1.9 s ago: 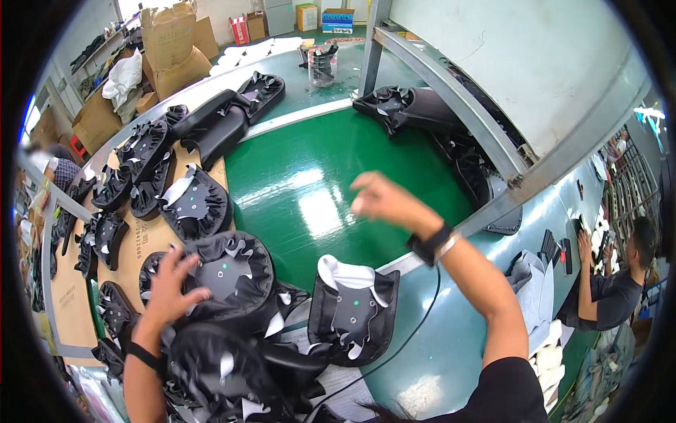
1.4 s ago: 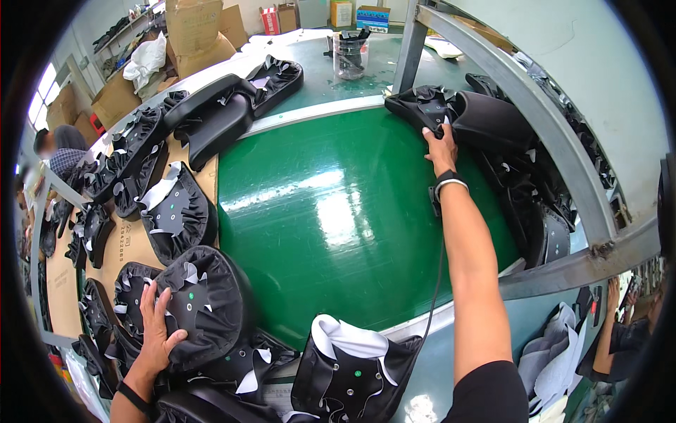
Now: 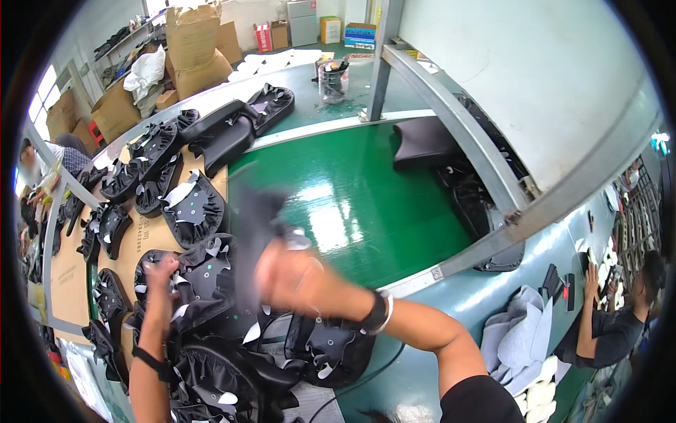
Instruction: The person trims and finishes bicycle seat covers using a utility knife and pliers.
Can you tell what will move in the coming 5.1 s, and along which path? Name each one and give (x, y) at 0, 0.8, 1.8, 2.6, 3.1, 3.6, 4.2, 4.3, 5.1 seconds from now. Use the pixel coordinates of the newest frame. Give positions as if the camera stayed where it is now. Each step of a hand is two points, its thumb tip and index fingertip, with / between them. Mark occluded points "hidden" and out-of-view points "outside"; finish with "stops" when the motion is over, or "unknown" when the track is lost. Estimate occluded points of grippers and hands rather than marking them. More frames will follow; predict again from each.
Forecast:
black seat pad with untrimmed cover: (259, 233) (291, 314) (310, 314) hidden hidden hidden hidden hidden hidden
smooth black trimmed seat pad: (425, 143) (385, 144) (205, 302) (106, 398) (112, 408) stops
black seat pad with grey base: (502, 249) (502, 249) (488, 243) (89, 371) (115, 318) (128, 388) hidden hidden hidden
black seat pad with ruffled cover: hidden (102, 355) (102, 355) (102, 355) (106, 351) (141, 383) hidden hidden hidden
black seat pad with ruffled cover: hidden hidden hidden hidden hidden (396, 164) (396, 164) (396, 164) (370, 144)
black seat pad with untrimmed cover: hidden hidden hidden hidden hidden (304, 384) (435, 203) (436, 202) (443, 195)
left hand: (160, 282)/(162, 262) (266, 367)/(262, 336) (186, 316)/(186, 307) (113, 400)/(112, 390) (108, 343)/(118, 340) (139, 388)/(142, 378) (345, 253)/(315, 234) (392, 177)/(357, 184) (389, 167)/(357, 168)
right hand: (268, 296)/(271, 294) (401, 156)/(400, 157) (505, 249)/(498, 260) (99, 371)/(102, 362) (135, 303)/(127, 296) (180, 422)/(181, 419) (441, 178)/(466, 199) (445, 176)/(465, 205) (438, 211)/(434, 215)

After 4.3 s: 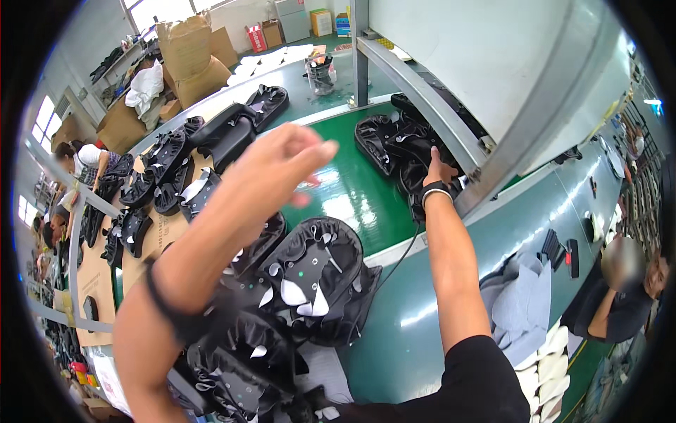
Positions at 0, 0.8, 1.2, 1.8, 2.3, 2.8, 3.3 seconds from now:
black seat pad with ruffled cover: (377, 141) (358, 129) (205, 232) (184, 277) (184, 277) (184, 277) hidden
black seat pad with untrimmed cover: (425, 174) (427, 167) (422, 164) (409, 171) hidden hidden hidden
black seat pad with ruffled cover: hidden hidden hidden hidden (419, 182) (355, 163) (206, 286)
left hand: (334, 146)/(320, 156) (378, 147)/(350, 151) (181, 237)/(180, 228) (145, 336)/(144, 330) (235, 302)/(215, 264) (223, 256)/(206, 230) (232, 291)/(217, 263)
right hand: (430, 150)/(455, 175) (424, 182)/(423, 186) (402, 170)/(399, 170) (423, 176)/(414, 186) (404, 210)/(403, 174) (373, 208)/(368, 173) (393, 162)/(390, 138)

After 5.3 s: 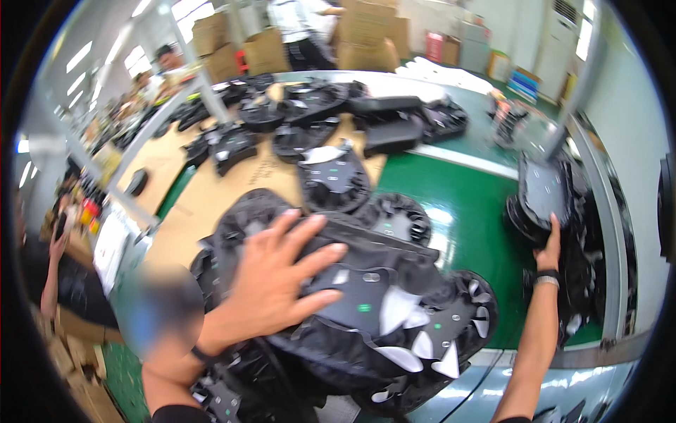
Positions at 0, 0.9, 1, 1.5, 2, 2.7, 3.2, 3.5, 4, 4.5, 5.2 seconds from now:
stack of trimmed black seat pads: (542, 196) (101, 242) (108, 254) (142, 275) (132, 281) stops
black seat pad with ruffled cover: hidden outside outside outside outside (383, 410) outside stops
smooth black seat pad: hidden hidden hidden (147, 386) (147, 386) (200, 382) (236, 375) stops
stack of untrimmed black seat pads: hidden hidden hidden hidden hidden (554, 300) (554, 300) (538, 282) (545, 301) (551, 297) (215, 297)
left hand: (340, 295)/(343, 249) (97, 263)/(115, 249) (106, 269)/(122, 259) (139, 257)/(154, 267) (133, 360)/(139, 363) (169, 356)/(178, 341) (517, 262)/(490, 242) (538, 272)/(510, 271) (535, 294)/(512, 282) (541, 302)/(533, 297) (195, 300)/(209, 297)
right hand: (570, 224)/(555, 216) (95, 296)/(111, 242) (99, 301)/(115, 255) outside/(172, 404) outside (442, 388)/(471, 368) (578, 320)/(578, 312) (568, 324)/(570, 313) (591, 296)/(589, 289) (595, 335)/(592, 323) unknown

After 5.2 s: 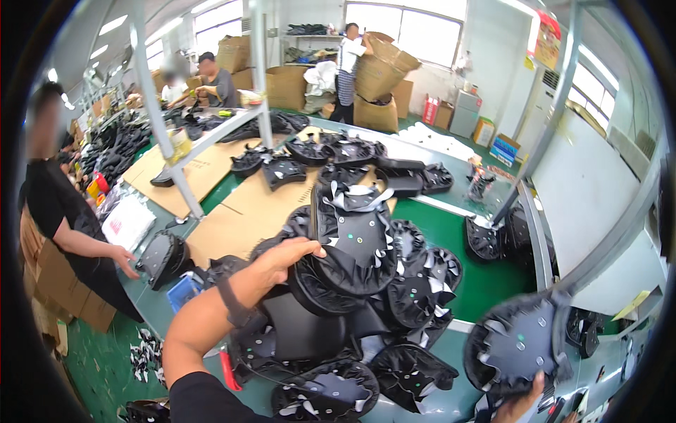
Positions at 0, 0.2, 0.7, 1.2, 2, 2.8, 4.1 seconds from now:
stack of untrimmed black seat pads: (349, 245) (321, 257) (330, 246) (330, 246) (330, 246) (330, 246) hidden
black padded seat piece: (520, 344) (412, 269) (310, 246) (375, 280) (376, 288) (376, 288) hidden
smooth black trimmed seat pad: hidden (471, 252) (361, 235) (420, 276) (442, 285) (159, 250) hidden
left hand: (326, 251)/(329, 252) (306, 253)/(306, 263) (263, 256)/(275, 257) (261, 250)/(267, 259) (349, 291)/(352, 302) (155, 249)/(167, 251) (479, 242)/(468, 239)
right hand: (537, 373)/(536, 357) (444, 317)/(469, 297) (368, 244)/(372, 218) (411, 299)/(429, 280) (446, 299)/(459, 300) (439, 272)/(430, 273) (505, 242)/(513, 241)

